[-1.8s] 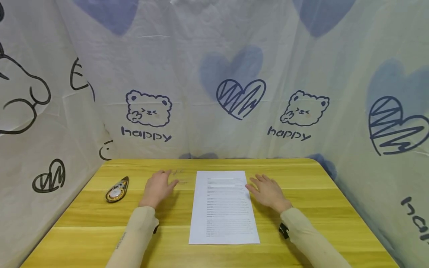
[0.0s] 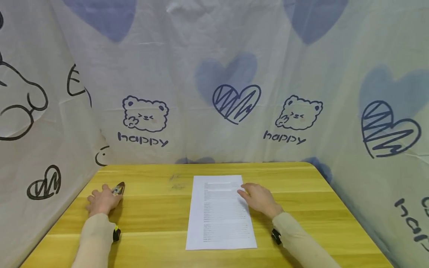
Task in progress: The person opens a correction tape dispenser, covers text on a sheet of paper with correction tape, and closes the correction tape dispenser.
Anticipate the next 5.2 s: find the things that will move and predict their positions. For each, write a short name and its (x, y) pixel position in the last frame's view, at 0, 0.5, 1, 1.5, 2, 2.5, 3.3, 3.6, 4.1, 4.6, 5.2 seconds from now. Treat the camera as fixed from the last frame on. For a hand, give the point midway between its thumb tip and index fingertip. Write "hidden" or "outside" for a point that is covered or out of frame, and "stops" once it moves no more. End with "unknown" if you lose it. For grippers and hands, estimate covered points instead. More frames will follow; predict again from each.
black and gold correction tape dispenser: (116, 192) (118, 192) (118, 191) (125, 186) (140, 185) (151, 186) (172, 188) (178, 188) (190, 187) (201, 188) (214, 185)
small dark dispenser cap: (122, 185) (123, 185) (121, 185) (126, 181) (139, 177) (151, 172) (167, 171) (171, 172) (180, 175) (190, 177) (202, 182)
left hand: (117, 187) (122, 189) (122, 189) (131, 183) (145, 181) (155, 173) (173, 169) (178, 170) (189, 172) (198, 174) (204, 176)
right hand: (237, 186) (236, 186) (236, 186) (234, 187) (231, 189) (229, 188) (221, 187) (219, 188) (215, 187) (209, 181) (213, 176)

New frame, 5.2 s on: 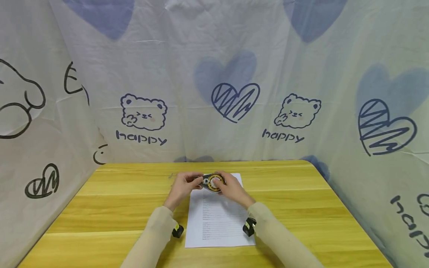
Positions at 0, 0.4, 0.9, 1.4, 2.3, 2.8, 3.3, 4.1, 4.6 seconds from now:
black and gold correction tape dispenser: (213, 182) (216, 181) (216, 185) (217, 183) (225, 179) (225, 181) (223, 185) (222, 191) (223, 190)
small dark dispenser cap: (201, 180) (203, 180) (201, 187) hidden hidden hidden hidden (160, 192) (160, 192)
left hand: (203, 174) (204, 175) (204, 182) (193, 178) (170, 188) (166, 190) (168, 187) (197, 189) (204, 200)
right hand: (212, 174) (212, 175) (212, 180) (216, 178) (221, 177) (221, 179) (218, 187) (218, 193) (218, 192)

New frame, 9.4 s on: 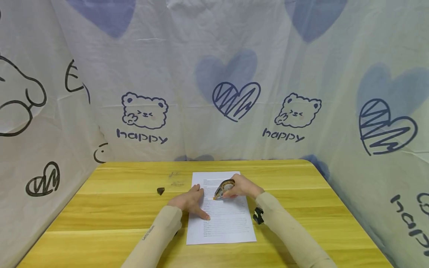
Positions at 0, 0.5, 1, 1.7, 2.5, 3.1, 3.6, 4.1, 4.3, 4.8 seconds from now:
black and gold correction tape dispenser: (225, 188) (226, 188) (228, 188) (228, 189) (231, 189) (231, 188) (232, 188) (233, 188) stops
right hand: (223, 191) (225, 191) (227, 191) (227, 192) (229, 191) (229, 191) (230, 191) (233, 190) stops

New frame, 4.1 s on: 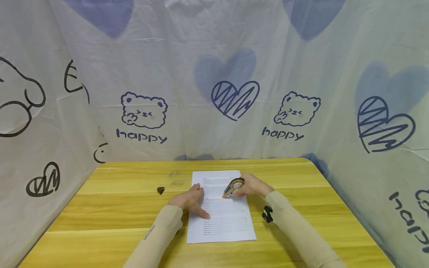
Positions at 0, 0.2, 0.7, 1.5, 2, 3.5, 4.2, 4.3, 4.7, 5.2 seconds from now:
black and gold correction tape dispenser: (233, 187) (235, 187) (235, 187) (237, 187) (239, 187) (242, 187) stops
right hand: (233, 189) (234, 189) (235, 189) (236, 189) (238, 189) (241, 189) stops

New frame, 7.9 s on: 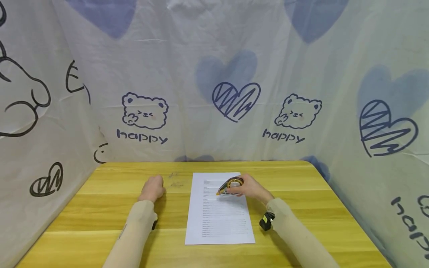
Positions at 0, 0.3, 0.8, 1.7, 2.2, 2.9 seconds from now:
small dark dispenser cap: hidden hidden (166, 183) (193, 186) (200, 185) (206, 185)
left hand: (165, 187) (166, 187) (173, 183) (199, 185) (207, 183) (212, 184)

